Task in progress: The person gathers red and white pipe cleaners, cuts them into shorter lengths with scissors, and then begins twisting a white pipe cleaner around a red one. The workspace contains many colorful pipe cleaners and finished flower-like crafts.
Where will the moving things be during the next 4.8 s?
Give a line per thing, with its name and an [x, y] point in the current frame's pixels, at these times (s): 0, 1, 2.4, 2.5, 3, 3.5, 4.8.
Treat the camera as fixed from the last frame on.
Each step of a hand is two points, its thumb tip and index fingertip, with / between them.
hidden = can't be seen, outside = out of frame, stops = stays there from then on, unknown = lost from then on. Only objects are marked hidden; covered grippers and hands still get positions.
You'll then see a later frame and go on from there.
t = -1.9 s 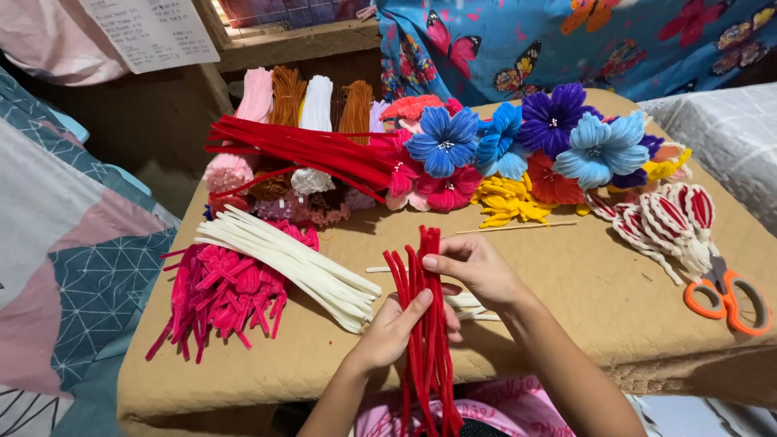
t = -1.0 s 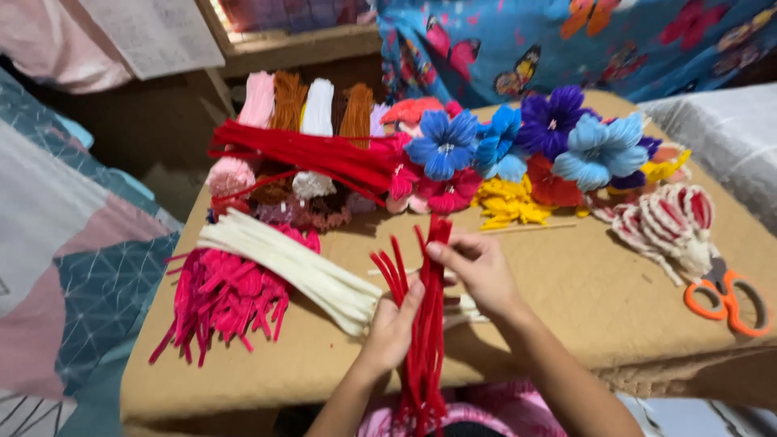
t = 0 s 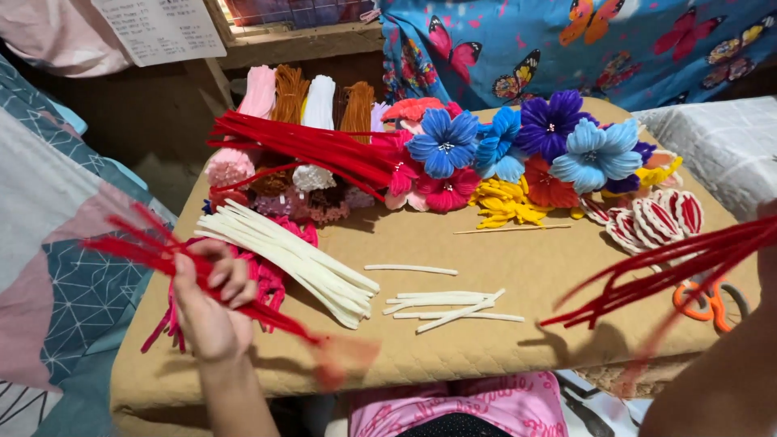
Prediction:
small bunch of red pipe cleaners: [225, 288] [414, 309] [418, 317] [418, 317] [422, 320] [430, 328] [424, 318]
left hand: [180, 254]/[215, 246] [428, 260]/[438, 290] [427, 279]/[450, 290] [428, 280]/[452, 287] [434, 276]/[441, 315] [440, 285]/[446, 305] [425, 260]/[445, 278]
right hand: [618, 197]/[627, 210] [420, 252]/[419, 253] [423, 232]/[410, 198] [422, 232]/[408, 192] [420, 237]/[399, 189] [409, 245]/[385, 226] [431, 236]/[421, 234]

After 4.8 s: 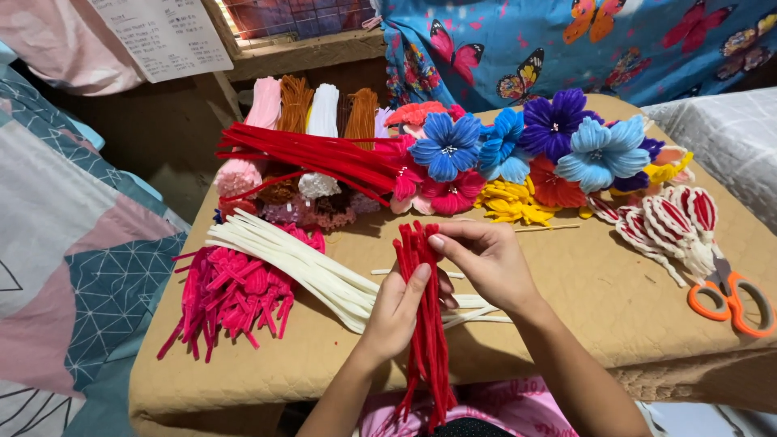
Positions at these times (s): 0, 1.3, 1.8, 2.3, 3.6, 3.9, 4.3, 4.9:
small bunch of red pipe cleaners: [426, 323] [423, 325] [425, 325] [429, 331] [429, 332] [424, 321] [396, 296] [366, 285]
left hand: [425, 265]/[447, 282] [425, 266]/[435, 253] [436, 270]/[448, 277] [427, 271]/[460, 281] [433, 281]/[459, 293] [420, 268]/[438, 288] [354, 235]/[375, 232] [330, 231]/[343, 222]
right hand: [431, 241]/[421, 238] [425, 248]/[425, 253] [422, 252]/[422, 246] [426, 259]/[419, 265] [417, 253]/[418, 269] [415, 253]/[405, 227] [407, 329]/[417, 351] [424, 359]/[444, 386]

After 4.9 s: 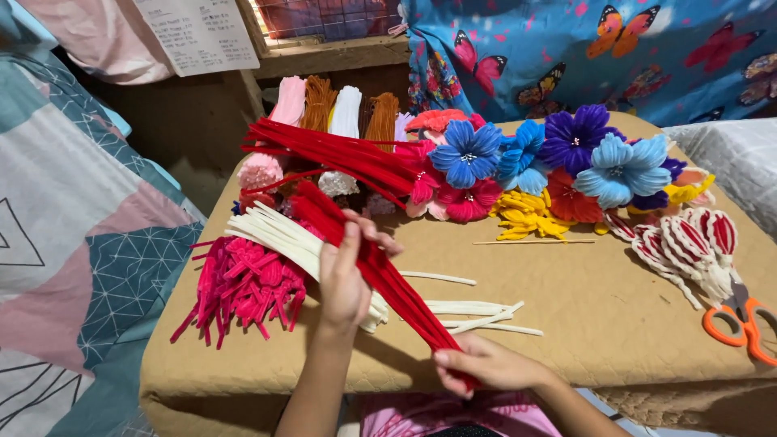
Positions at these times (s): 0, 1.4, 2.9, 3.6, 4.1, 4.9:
small bunch of red pipe cleaners: [384, 282] [420, 314] [420, 277] [403, 273] [380, 265] [381, 268]
left hand: [353, 227]/[366, 219] [420, 249]/[430, 247] [406, 250]/[434, 242] [403, 241]/[412, 271] [342, 226]/[365, 254] [349, 231]/[374, 262]
right hand: [436, 358]/[453, 387] [419, 383]/[409, 378] [422, 311]/[426, 330] [412, 312]/[421, 324] [444, 278]/[429, 252] [424, 302]/[414, 250]

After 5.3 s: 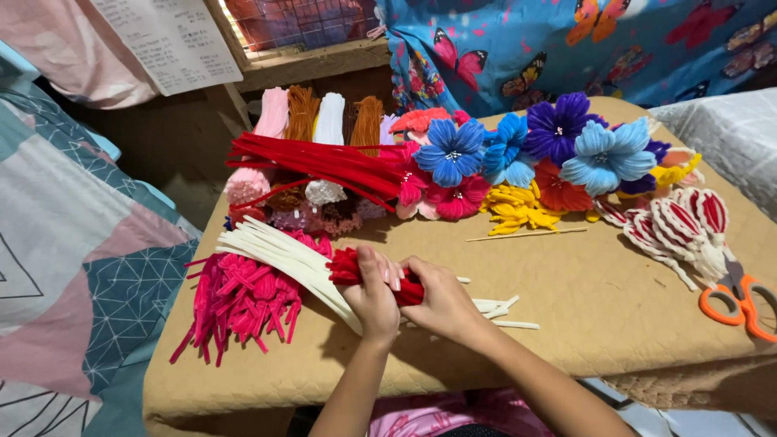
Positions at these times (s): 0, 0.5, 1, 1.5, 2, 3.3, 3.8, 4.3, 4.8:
small bunch of red pipe cleaners: [376, 276] [370, 271] [368, 272] [383, 274] [399, 281] [405, 296] [406, 298] [411, 296] [411, 305]
left hand: [360, 246]/[385, 280] [352, 242]/[379, 275] [324, 255]/[352, 270] [411, 249]/[409, 232] [417, 288]/[404, 280] [410, 294]/[414, 290] [413, 302]/[415, 294] [419, 298]/[417, 296] [434, 305]/[424, 293]
right hand: [403, 309]/[395, 276] [393, 293]/[395, 277] [405, 278]/[403, 275] [430, 264]/[429, 262] [458, 257]/[448, 213] [449, 249]/[442, 275] [445, 257]/[457, 286] [452, 252]/[460, 282] [530, 258]/[528, 258]

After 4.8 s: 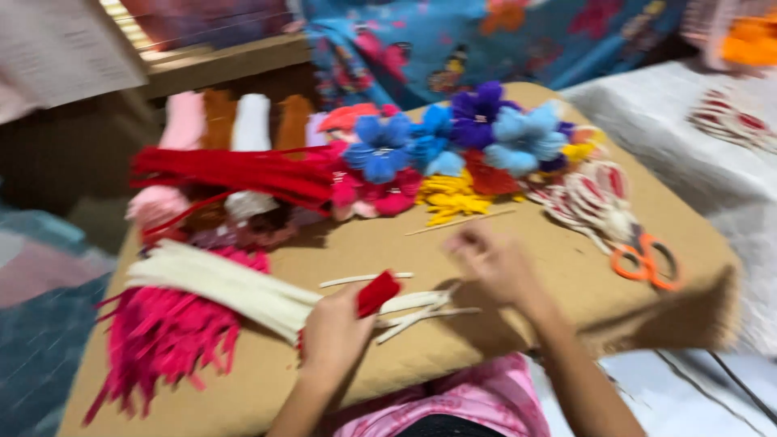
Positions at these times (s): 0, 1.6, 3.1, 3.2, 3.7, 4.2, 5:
small bunch of red pipe cleaners: [356, 310] [333, 304] [352, 329] [349, 329] [349, 333] [340, 333] [327, 347]
orange-handled scissors: [640, 246] [416, 369] [399, 354] [397, 352] [386, 351] [386, 353] [403, 328]
left hand: [379, 306]/[367, 295] [336, 283]/[332, 323] [363, 322]/[347, 345] [360, 319]/[345, 343] [356, 325]/[361, 344] [349, 328]/[335, 348] [342, 337]/[311, 357]
right hand: [464, 246]/[463, 246] [475, 386]/[441, 421] [461, 381]/[394, 402] [456, 373]/[409, 407] [446, 376]/[375, 399] [423, 383]/[410, 409] [448, 354]/[397, 387]

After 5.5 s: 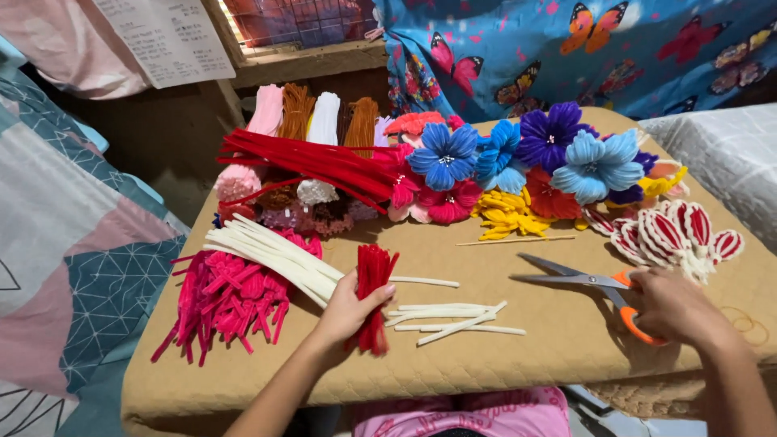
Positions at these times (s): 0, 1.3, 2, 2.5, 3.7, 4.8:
small bunch of red pipe cleaners: [371, 299] [454, 246] [450, 254] [451, 254] [441, 257] [441, 257]
bunch of short white pipe cleaners: [453, 319] [453, 319] [453, 319] [471, 294] [448, 302] [448, 302]
left hand: [393, 286]/[382, 284] [399, 210]/[391, 210] [432, 285]/[430, 282] [455, 309]/[454, 293] [245, 318]/[239, 308] [288, 296]/[289, 283]
right hand: [648, 310]/[647, 308] [474, 265]/[475, 237] [465, 244]/[465, 239] [469, 245]/[473, 238] [301, 279]/[304, 268] [299, 275]/[300, 261]

